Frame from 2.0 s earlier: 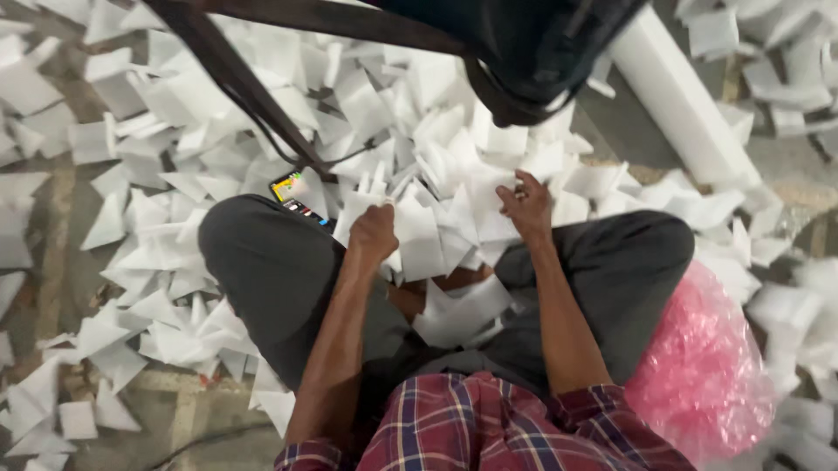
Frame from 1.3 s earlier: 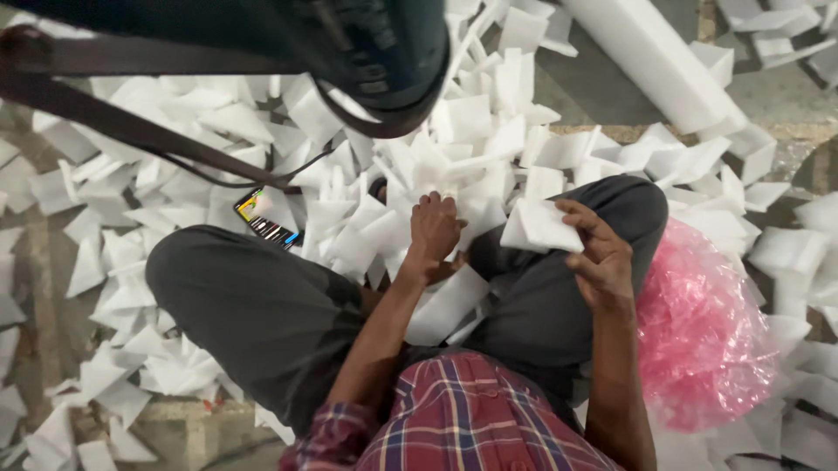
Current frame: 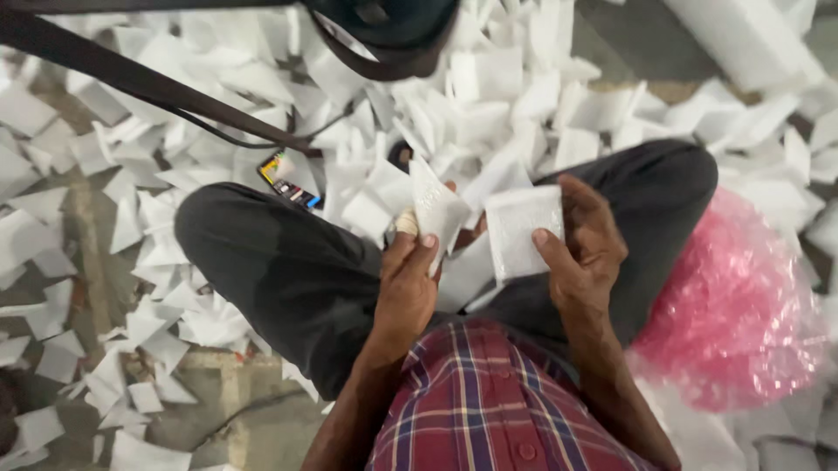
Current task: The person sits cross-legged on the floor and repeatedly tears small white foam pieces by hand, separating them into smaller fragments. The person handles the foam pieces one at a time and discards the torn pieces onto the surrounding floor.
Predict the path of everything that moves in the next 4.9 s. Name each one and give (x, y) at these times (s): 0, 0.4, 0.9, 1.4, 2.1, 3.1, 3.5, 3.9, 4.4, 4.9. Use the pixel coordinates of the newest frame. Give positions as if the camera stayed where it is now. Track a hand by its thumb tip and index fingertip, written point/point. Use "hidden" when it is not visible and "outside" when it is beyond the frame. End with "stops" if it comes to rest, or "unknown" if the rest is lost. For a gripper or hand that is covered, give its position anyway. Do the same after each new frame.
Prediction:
white folded foam piece: (525, 232) (512, 253) (509, 256) (506, 256) (628, 211) (590, 212) (506, 251) (490, 244) (478, 249) (478, 247)
white flat foam square: (436, 209) (451, 230) (467, 242) (466, 260) (464, 234) hidden hidden hidden hidden hidden
white flat foam square: hidden hidden hidden hidden hidden hidden (471, 254) (449, 250) (434, 247) (437, 233)
left hand: (435, 235)/(443, 198) (450, 253)/(445, 220) (478, 269)/(466, 260) (475, 272)/(467, 255) (411, 226)/(408, 211) (449, 209)/(453, 179) (470, 259)/(466, 224) (442, 247)/(443, 241) (438, 255)/(424, 238) (438, 250)/(430, 201)
right hand: (541, 233)/(563, 187) (534, 249)/(540, 209) (514, 272)/(547, 215) (512, 254)/(531, 200) (633, 214)/(670, 173) (593, 220)/(624, 180) (519, 256)/(530, 220) (491, 258)/(519, 202) (481, 258)/(507, 204) (477, 254)/(507, 201)

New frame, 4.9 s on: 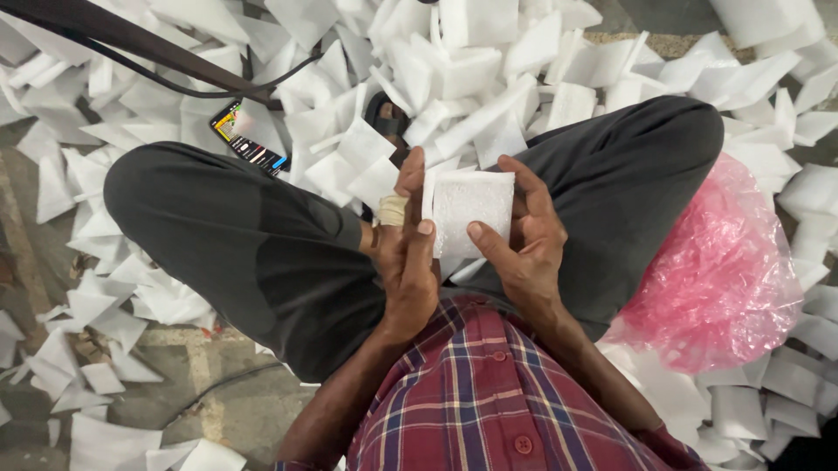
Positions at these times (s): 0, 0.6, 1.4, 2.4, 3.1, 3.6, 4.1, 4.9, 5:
white folded foam piece: (473, 213) (481, 213) (491, 161) (466, 194) (482, 206) (497, 203) (498, 212) stops
white flat foam square: (428, 203) (438, 205) (440, 163) hidden hidden hidden (448, 209) (438, 189) (445, 191)
left hand: (430, 222)/(419, 165) (448, 230)/(421, 163) (325, 181)/(424, 99) (446, 216)/(416, 158) (478, 238)/(440, 168) (423, 243)/(442, 148) (374, 256)/(427, 147) (447, 219)/(427, 153) (452, 229)/(436, 159)
right hand: (474, 225)/(508, 161) (479, 232)/(511, 160) (483, 176)/(523, 98) (448, 208)/(478, 147) (465, 219)/(490, 177) (505, 209)/(523, 151) (568, 189)/(533, 160) (504, 249)/(514, 194) (509, 251)/(541, 163)

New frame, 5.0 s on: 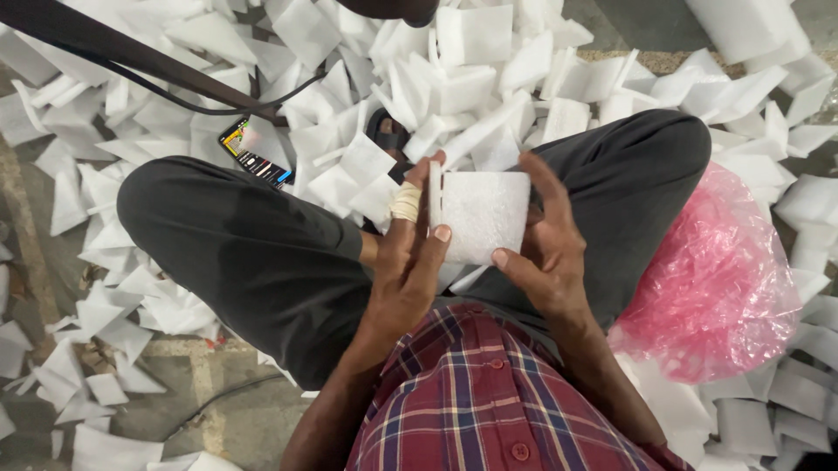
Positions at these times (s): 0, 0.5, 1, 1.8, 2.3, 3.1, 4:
white folded foam piece: (483, 216) (492, 224) (491, 214) (482, 60) (469, 199) (482, 217) (467, 105)
white flat foam square: (435, 194) (447, 207) (446, 200) (426, 66) (436, 137) (447, 216) (415, 113)
left hand: (442, 230)/(426, 162) (450, 235)/(440, 168) (450, 230)/(441, 165) (306, 43)/outside (482, 225)/(429, 162) (437, 233)/(434, 183) (357, 200)/(399, 126)
right hand: (499, 251)/(528, 165) (492, 222)/(509, 177) (493, 204)/(501, 164) outside (465, 187)/(465, 159) (495, 209)/(483, 163) (491, 173)/(492, 154)

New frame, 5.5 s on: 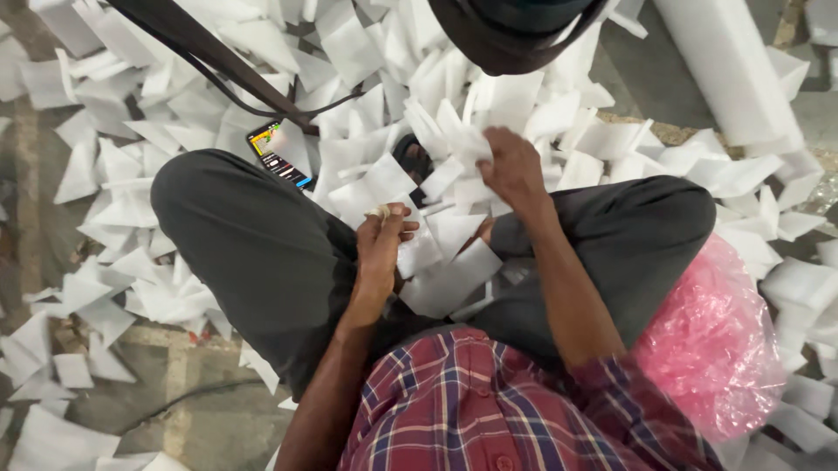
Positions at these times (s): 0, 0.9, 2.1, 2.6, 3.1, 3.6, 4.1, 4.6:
white foam corner piece: (465, 148) (498, 220) (501, 249) (545, 145) (500, 248) (516, 242) (556, 177) (508, 137)
white two-panel foam piece: (416, 249) (447, 238) (458, 246) (473, 165) (466, 258) (468, 263) (451, 228) (462, 243)
left hand: (396, 207)/(404, 206) (430, 222)/(457, 221) (460, 214)/(481, 220) (472, 99)/(510, 114) (476, 212)/(492, 218) (445, 232)/(479, 237) (412, 218)/(467, 218) (425, 215)/(468, 223)
right hand: (480, 158)/(486, 130) (488, 274)/(485, 230) (499, 248)/(493, 218) (525, 142)/(517, 126) (492, 242)/(486, 224) (519, 238)/(516, 219) (553, 187)/(565, 161) (490, 227)/(492, 194)

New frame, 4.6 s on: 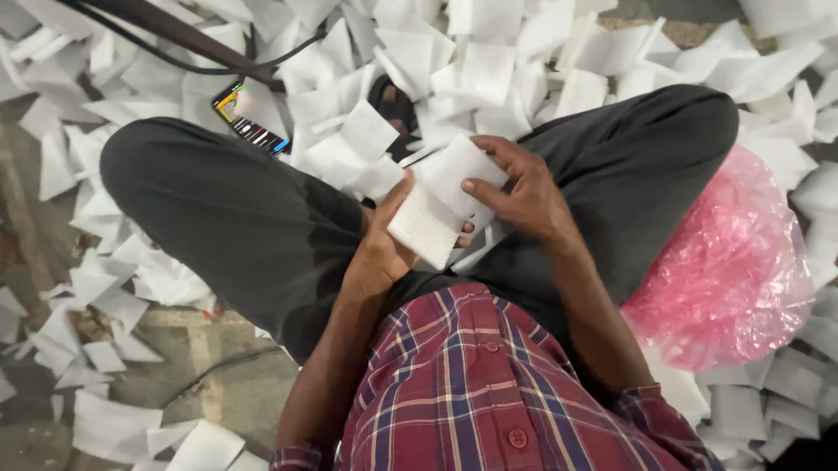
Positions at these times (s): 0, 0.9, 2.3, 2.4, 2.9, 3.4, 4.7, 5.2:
white two-panel foam piece: (445, 200) (473, 38) (475, 217) (476, 220) (511, 146) (520, 139) (521, 146) (517, 153)
left hand: (400, 173)/(451, 177) (373, 12)/outside (434, 211)/(448, 188) (437, 207)/(454, 192) (423, 225)/(399, 177) (426, 224)/(402, 187) (329, 102)/(283, 107) (277, 104)/(271, 112)
right hand: (474, 179)/(474, 143) (539, 21)/outside (526, 241)/(529, 189) (517, 255)/(497, 219) (516, 192)/(521, 171) (519, 186)/(522, 169) stops

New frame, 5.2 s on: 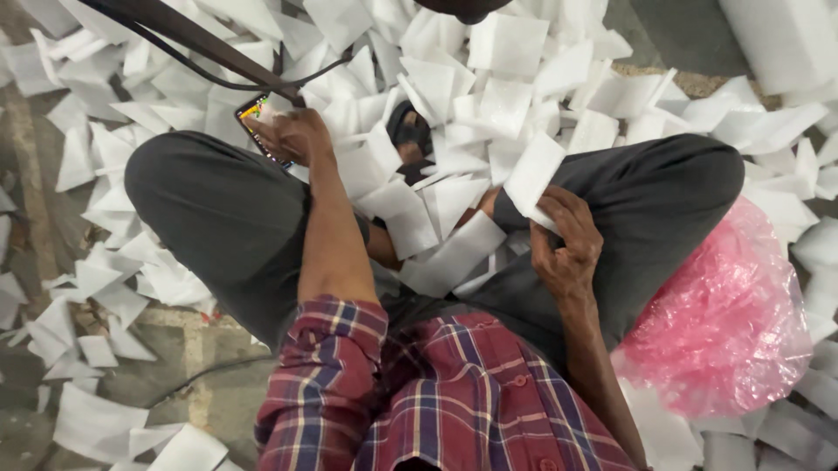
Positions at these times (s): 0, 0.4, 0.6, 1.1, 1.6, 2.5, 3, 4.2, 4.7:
white two-panel foam piece: (534, 178) (532, 175) (532, 174) (592, 191) (497, 210) (493, 229) (497, 220) (508, 232) (502, 227)
white flat foam square: hidden hidden (358, 132) (452, 176) (453, 201) (448, 208) (455, 193) (468, 212) (466, 209)
smartphone with lit screen: (267, 128) (267, 124) (281, 142) stops
left hand: (294, 109)/(288, 117) (312, 116)/(298, 122) (330, 114)/(322, 107) (450, 195)/(445, 163) (439, 219)/(448, 186) (447, 231)/(450, 192) (444, 224)/(445, 191) (466, 237)/(460, 188) (449, 219)/(461, 170)
right hand: (537, 213)/(540, 198) (536, 211)/(539, 196) (536, 210)/(539, 195) (584, 213)/(601, 200) (495, 226)/(543, 186) (500, 246)/(540, 191) (490, 260)/(530, 214) (509, 249)/(549, 190) (504, 240)/(543, 182)

